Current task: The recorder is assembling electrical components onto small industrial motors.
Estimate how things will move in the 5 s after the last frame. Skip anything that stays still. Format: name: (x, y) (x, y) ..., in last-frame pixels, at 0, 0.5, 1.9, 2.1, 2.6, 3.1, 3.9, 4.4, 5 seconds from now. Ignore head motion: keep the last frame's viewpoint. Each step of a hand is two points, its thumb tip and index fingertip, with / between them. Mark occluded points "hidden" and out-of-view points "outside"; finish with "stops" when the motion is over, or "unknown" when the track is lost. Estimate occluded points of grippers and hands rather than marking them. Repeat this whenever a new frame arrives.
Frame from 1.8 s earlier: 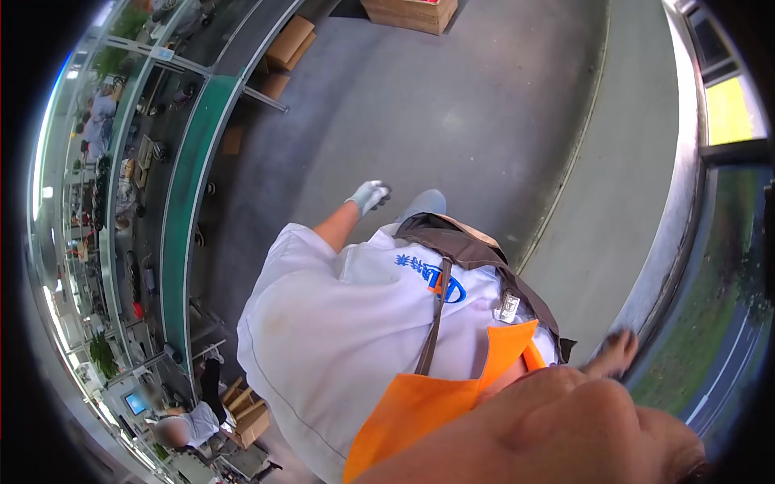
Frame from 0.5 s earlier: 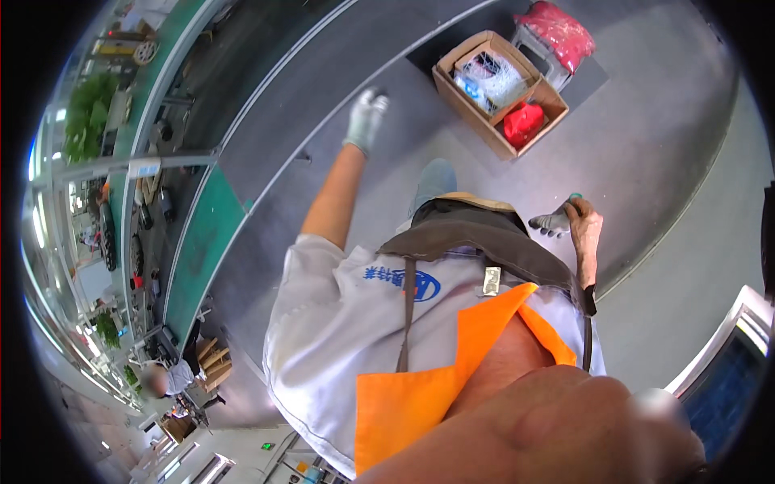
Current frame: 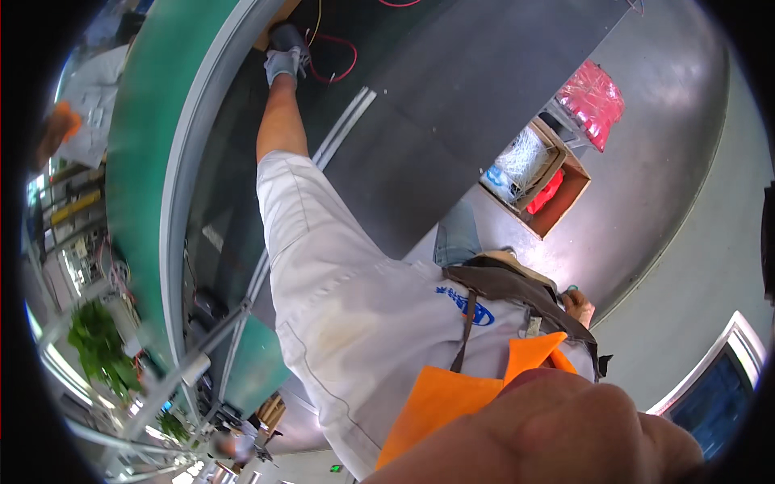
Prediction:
small gray cylindrical motor: (287, 41) (362, 76) (462, 65) stops
large gray cylindrical motor: hidden outside (501, 18) (511, 34) (489, 43) (478, 37) (478, 71) (485, 44) (506, 33)
gray work glove with green cuff: (569, 292) (554, 254) (574, 288) (583, 284) (643, 310) (683, 234) hidden hidden outside
left hand: (300, 47)/(272, 53) (382, 79)/(342, 84) (507, 13)/(498, 18) (521, 36)/(491, 33) (503, 35)/(463, 51) (476, 42)/(490, 44) (497, 60)/(473, 84) (507, 46)/(477, 59) (561, 18)/(556, 16)
right hand: (566, 297)/(570, 292) (566, 262)/(566, 258) (591, 297)/(591, 295) (598, 297)/(597, 293) (650, 302)/(649, 299) (703, 141)/(701, 136) unknown

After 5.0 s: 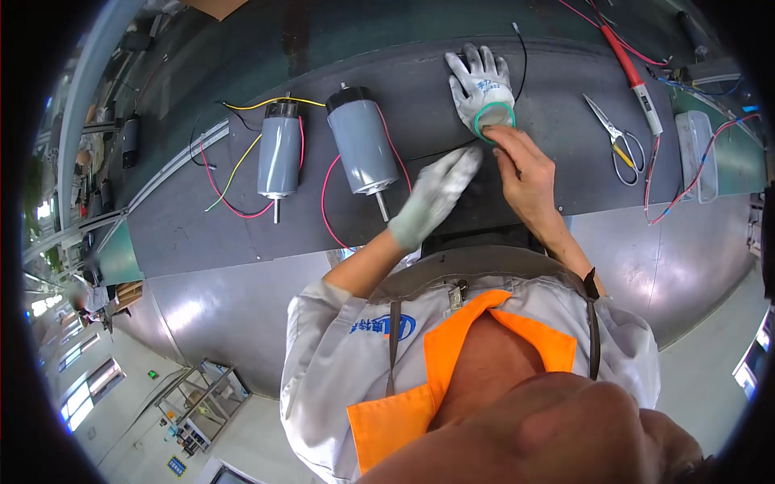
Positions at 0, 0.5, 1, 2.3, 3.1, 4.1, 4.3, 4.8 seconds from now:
gray work glove with green cuff: (481, 92) (480, 95) (489, 90) (553, 84) (551, 84) hidden hidden hidden
left hand: (467, 165)/(473, 156) (485, 140)/(478, 148) (521, 139)/(514, 132) (587, 189)/(576, 180) (585, 189)/(575, 180) (593, 172)/(582, 169) (578, 172)/(566, 168) (385, 148)/(318, 132)
right hand: (498, 149)/(490, 133) (517, 161)/(509, 150) (537, 145)/(521, 125) (551, 40)/(507, 27) (556, 39)/(510, 26) (549, 34)/(546, 25) (560, 37)/(552, 31) (474, 78)/(460, 78)

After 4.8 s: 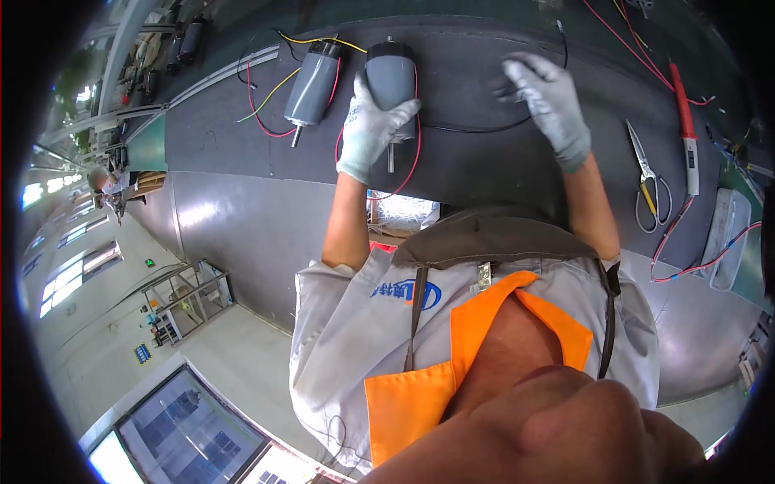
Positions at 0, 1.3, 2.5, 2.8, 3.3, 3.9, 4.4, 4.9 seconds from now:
large gray cylindrical motor: (391, 91) (509, 103) (535, 137) (566, 153) stops
left hand: (414, 104)/(358, 73) (484, 98)/(476, 74) (500, 114)/(507, 99) (519, 93)/(520, 96) (485, 104)/(492, 95) (509, 103)/(497, 100) (582, 176)/(605, 147) (581, 113)/(596, 96)
right hand: (514, 63)/(503, 60) (543, 89)/(540, 45) (584, 155)/(563, 156) (493, 164)/(500, 148) (604, 97)/(574, 96) (651, 116)/(622, 119) (636, 81)/(608, 67) (577, 68)/(572, 64)

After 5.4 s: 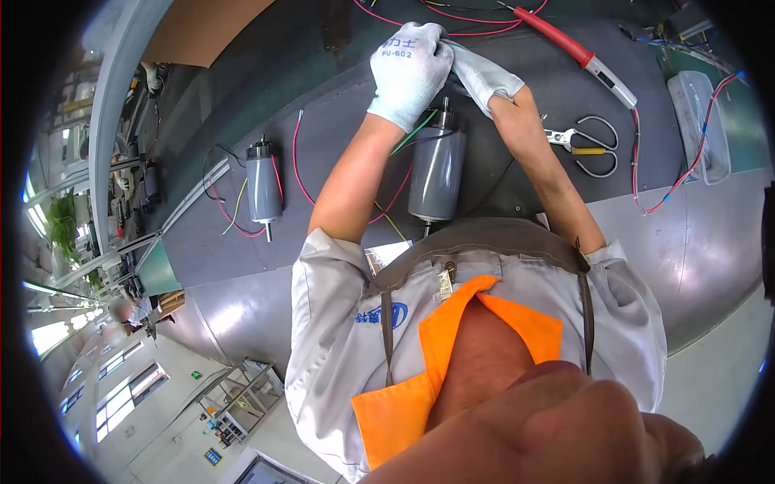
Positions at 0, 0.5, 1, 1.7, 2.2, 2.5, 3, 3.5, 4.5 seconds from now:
left hand: (440, 44)/(440, 36) (432, 49)/(431, 43) (424, 59)/(423, 53) (415, 52)/(416, 45) (474, 74)/(480, 59) (529, 160)/(546, 151) (535, 160)/(561, 145) (344, 28)/(317, 17) (331, 79)/(292, 57)
right hand: (480, 92)/(459, 67) (481, 99)/(456, 80) (484, 67)/(439, 69) (466, 80)/(449, 79) (468, 64)/(455, 43) (472, 28)/(449, 22) (510, 9)/outside (570, 38)/(550, 19) (711, 121)/(704, 107)

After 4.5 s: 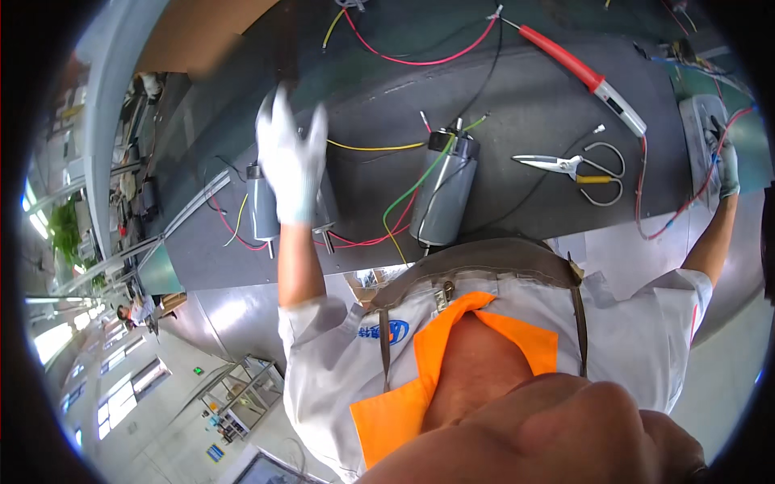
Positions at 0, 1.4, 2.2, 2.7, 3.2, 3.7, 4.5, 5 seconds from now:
large gray cylindrical motor: (444, 189) (466, 158) (448, 174) (455, 175) (456, 190) (457, 193) (468, 189) (477, 182)
white zip tie: hidden hidden (477, 169) (465, 181) (438, 170) (445, 120) (469, 119) (481, 124)
left hand: (327, 103)/(285, 81) (475, 196)/(439, 123) (412, 144)/(406, 141) (437, 140)/(432, 137) (430, 139)/(423, 168) (436, 131)/(429, 132) (462, 126)/(459, 119) (457, 139)/(448, 121)
right hand: (719, 137)/(712, 121) (733, 173)/(733, 153) (523, 145)/(503, 128) (519, 153)/(498, 143) (479, 199)/(458, 189) (475, 159)/(454, 142) (481, 121)/(456, 107) (500, 109)/(496, 105)

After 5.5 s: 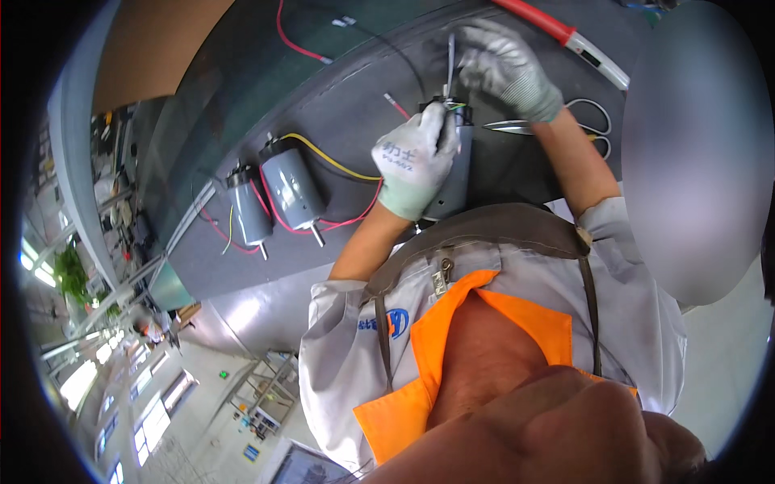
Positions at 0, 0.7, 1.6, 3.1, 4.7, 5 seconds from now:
large gray cylindrical motor: (448, 160) (451, 168) (451, 168) (380, 170) (473, 159) (473, 159)
white zip tie: (451, 63) (487, 61) (480, 67) hidden hidden hidden
scissors with yellow grip: (559, 127) (559, 127) (520, 145) (577, 120) stops
blue test lead with clip: hidden hidden hidden (674, 11) (617, 114) (621, 86)
left hand: (450, 121)/(443, 118) (453, 142)/(443, 122) (481, 44)/(492, 44) (370, 153)/(376, 127) (444, 118)/(457, 105) (411, 109)/(430, 100)
right hand: (475, 41)/(464, 44) (540, 60)/(532, 38) (523, 169)/(525, 123) (678, 44)/(687, 37) (495, 129)/(464, 75) (576, 59)/(570, 20)

